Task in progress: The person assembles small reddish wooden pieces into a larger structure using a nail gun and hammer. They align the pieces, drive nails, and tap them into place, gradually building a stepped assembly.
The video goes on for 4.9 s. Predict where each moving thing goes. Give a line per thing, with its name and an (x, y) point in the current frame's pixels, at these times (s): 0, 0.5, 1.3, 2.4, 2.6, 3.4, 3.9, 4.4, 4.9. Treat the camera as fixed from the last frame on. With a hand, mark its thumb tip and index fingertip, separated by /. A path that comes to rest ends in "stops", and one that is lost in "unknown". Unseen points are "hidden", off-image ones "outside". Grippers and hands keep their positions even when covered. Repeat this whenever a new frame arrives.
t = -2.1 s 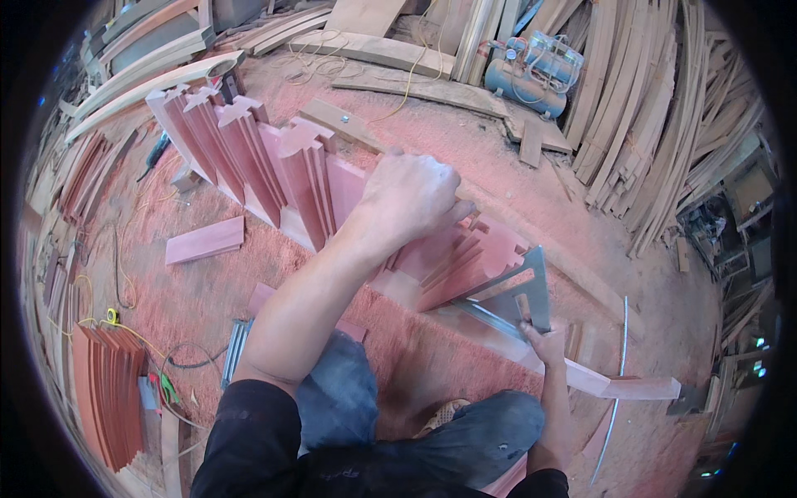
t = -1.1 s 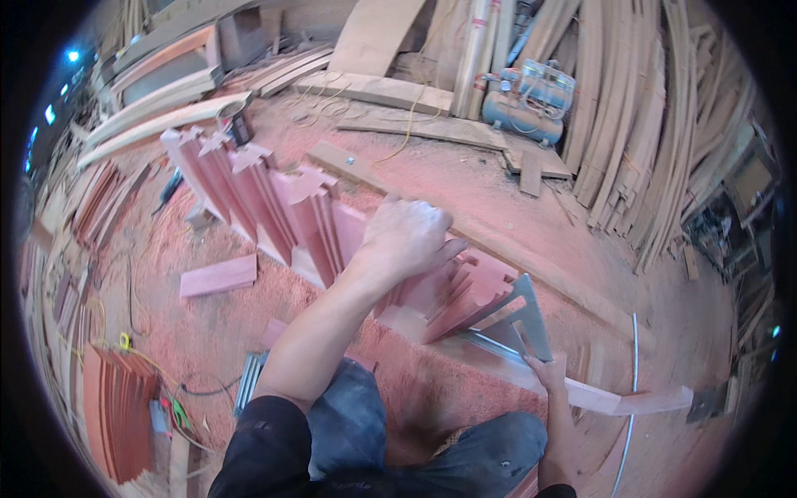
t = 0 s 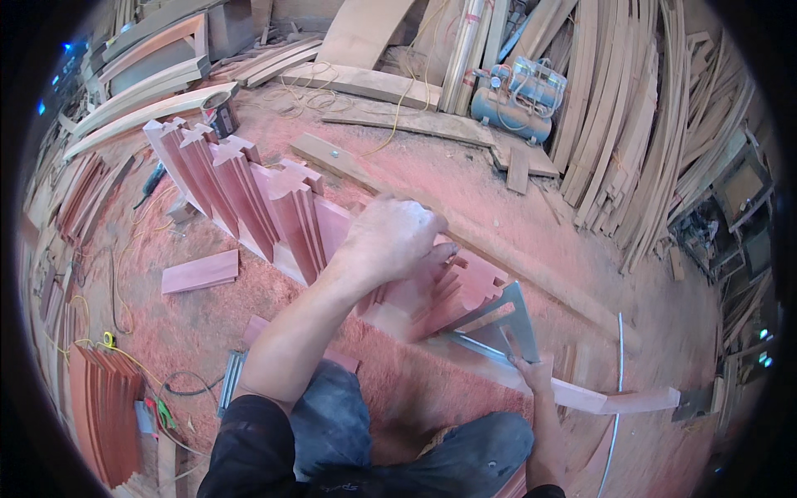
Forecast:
metal triangle square: (502, 326) (504, 324) (496, 321) (462, 309) (462, 307) (502, 319) (505, 325) stops
stepped reddish wooden assembly: (339, 243) (334, 245) (338, 248) (385, 281) (385, 279) (334, 248) stops
left hand: (446, 253)/(428, 238) (435, 257)/(434, 246) (434, 240)/(436, 232) (423, 227)/(424, 221) (422, 228)/(423, 220) (432, 236)/(431, 226) (431, 238)/(427, 233) (436, 238)/(429, 235) (439, 273)/(432, 264)
right hand: (509, 359)/(517, 357) (511, 359)/(517, 358) (507, 358)/(514, 356) (500, 355)/(502, 350) (499, 354)/(503, 350) (513, 355)/(519, 362) stops

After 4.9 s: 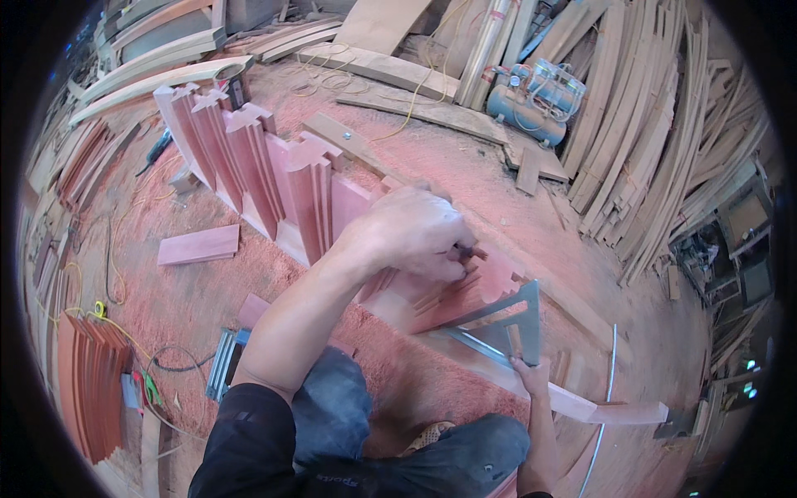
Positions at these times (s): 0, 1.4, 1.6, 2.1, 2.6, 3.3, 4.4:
metal triangle square: (508, 326) (493, 321) (490, 319) (501, 324) (505, 327) (507, 309) (465, 331)
left hand: (455, 265)/(448, 255) (440, 258)/(431, 246) (439, 259)/(429, 245) (445, 256)/(438, 247) (446, 256)/(442, 249) (454, 255)/(443, 248) (454, 175)/(471, 165)
right hand: (509, 360)/(514, 360) (505, 360)/(510, 358) (504, 361)/(509, 359) (505, 361)/(511, 360) (510, 360)/(514, 361) (523, 331)/(527, 335) (484, 275)/(484, 251)

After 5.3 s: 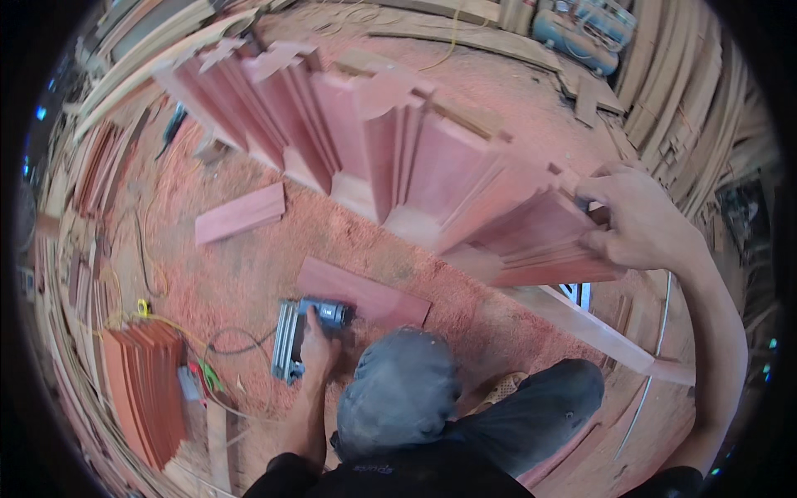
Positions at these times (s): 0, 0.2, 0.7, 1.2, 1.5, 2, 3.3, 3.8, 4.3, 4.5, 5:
blue nail gun: (309, 331) (276, 319) outside (540, 101) (521, 180) (534, 172) (510, 189) (509, 170) (124, 16) (119, 237) (261, 353)
stepped reddish wooden assembly: (423, 181) (436, 169) (415, 182) (398, 218) (405, 248) (414, 244) (413, 216) (417, 209) (397, 183) (394, 164) (353, 138)
left hand: (336, 338)/(303, 307) (285, 321)/(263, 299) (136, 9)/outside (596, 123)/(554, 117) (580, 170)/(547, 181) (605, 158)/(561, 160) (574, 177)/(538, 175) (579, 162)/(537, 154) (137, 24)/outside (123, 240)/(117, 221) (275, 357)/(249, 332)
right hand: (596, 242)/(593, 212) (591, 246)/(594, 229) (567, 282)/(566, 254) (542, 336)/(541, 312) (541, 362)/(541, 343) (548, 345)/(549, 329) (545, 349)/(543, 316) (545, 341)/(546, 310) (539, 299)/(549, 290) (543, 269)/(556, 262) (558, 261)/(580, 256)

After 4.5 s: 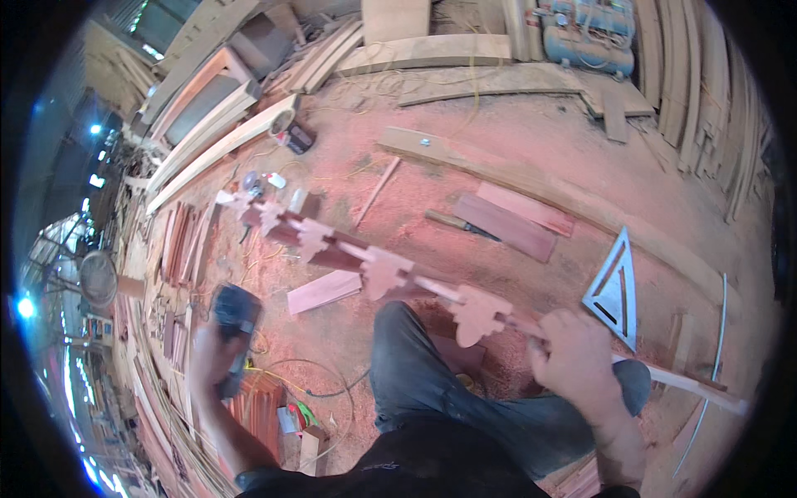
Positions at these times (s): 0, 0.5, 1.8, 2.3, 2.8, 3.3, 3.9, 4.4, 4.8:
blue nail gun: (232, 330) (347, 395) hidden hidden (357, 402) stops
stepped reddish wooden assembly: (417, 284) (390, 260) (535, 320) (524, 328) (455, 297) (413, 241) (439, 272) (491, 312) (482, 309)
flat reddish wooden panel: (455, 355) (455, 355) (455, 355) (455, 355) (455, 355) (417, 343) (527, 385) (650, 354) (675, 343)
left hand: (240, 338)/(232, 324) (362, 401)/(340, 382) (543, 282)/(543, 240) (576, 311)/(574, 265) (600, 320)/(593, 274) (622, 301)/(612, 283) (610, 315)/(600, 283) (591, 296)/(583, 256) (582, 286)/(576, 249)
right hand: (534, 345)/(547, 338) (545, 339)/(562, 334) (592, 452)/(610, 455) (598, 444)/(613, 453) (567, 389)/(568, 375) (450, 358)/(457, 330) (551, 380)/(557, 366) (647, 367)/(640, 362) (674, 353)/(665, 346)

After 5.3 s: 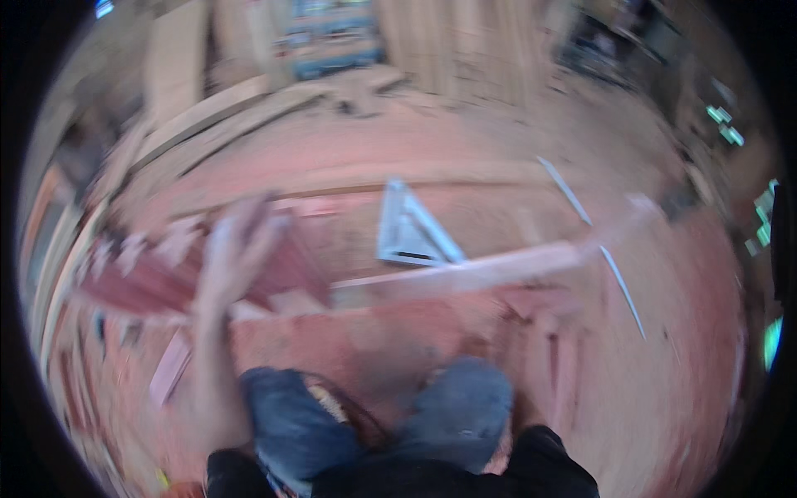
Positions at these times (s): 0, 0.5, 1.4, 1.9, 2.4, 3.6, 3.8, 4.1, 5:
stepped reddish wooden assembly: (205, 274) (175, 286) (191, 265) (201, 267) (218, 289) (202, 278) (199, 279) (207, 276) (204, 274)
flat reddish wooden panel: (169, 367) (169, 367) (180, 368) (219, 371) (295, 348) (400, 357) (453, 232) (389, 201) (369, 234)
flat reddish wooden panel: (178, 376) (178, 376) (186, 376) (222, 380) (339, 350) stops
left hand: (281, 222)/(276, 197) (292, 239)/(273, 208) (196, 382)/(174, 344) (236, 387)/(221, 346) (222, 278)/(227, 232) (293, 206)/(294, 200) (293, 204)/(294, 198) (292, 221)/(289, 207) (291, 219)/(290, 206)
right hand: (550, 296)/(549, 294) (335, 205)/(326, 174) (320, 231)/(334, 201) (297, 232)/(304, 205) (277, 223)/(282, 213) (429, 347)/(423, 338) (455, 272)/(449, 256) (387, 242)/(385, 235) (366, 270)/(360, 259)

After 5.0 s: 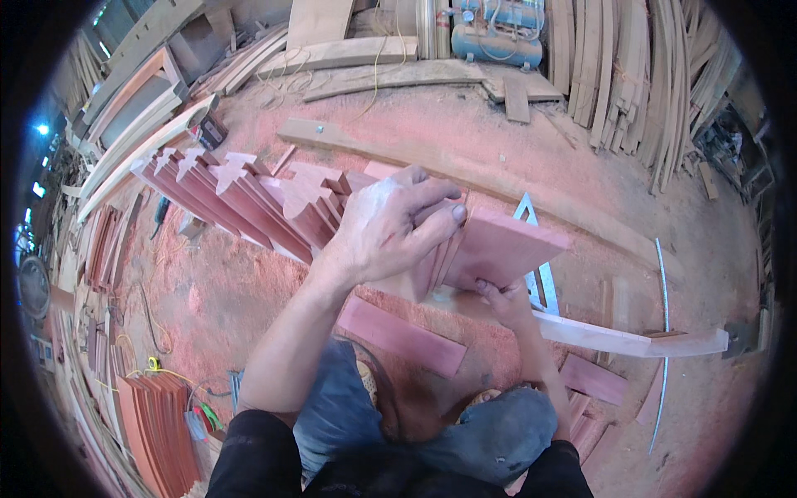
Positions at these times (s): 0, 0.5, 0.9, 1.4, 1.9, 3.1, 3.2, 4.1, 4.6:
stepped reddish wooden assembly: (318, 224) (311, 215) (311, 219) (316, 225) (351, 227) (349, 237) (349, 237) (349, 237) (355, 213)
flat reddish wooden panel: (501, 251) (482, 261) (481, 253) (481, 250) (489, 256) (491, 277) (475, 268) (462, 275) (459, 271)
left hand: (451, 213)/(448, 195) (452, 211)/(448, 195) (453, 208)/(448, 193) (454, 218)/(461, 198) (472, 240)/(491, 217) (618, 243)/(575, 212) (612, 242)/(565, 217) (561, 264)/(543, 209) (471, 273)/(461, 245)
right hand: (476, 283)/(474, 268) (470, 287)/(466, 273) (466, 280)/(463, 268) (466, 293)/(465, 281) (464, 299)/(462, 287) (461, 292)/(457, 276) (462, 291)/(459, 281) (455, 296)/(456, 287) (438, 286)/(429, 290)

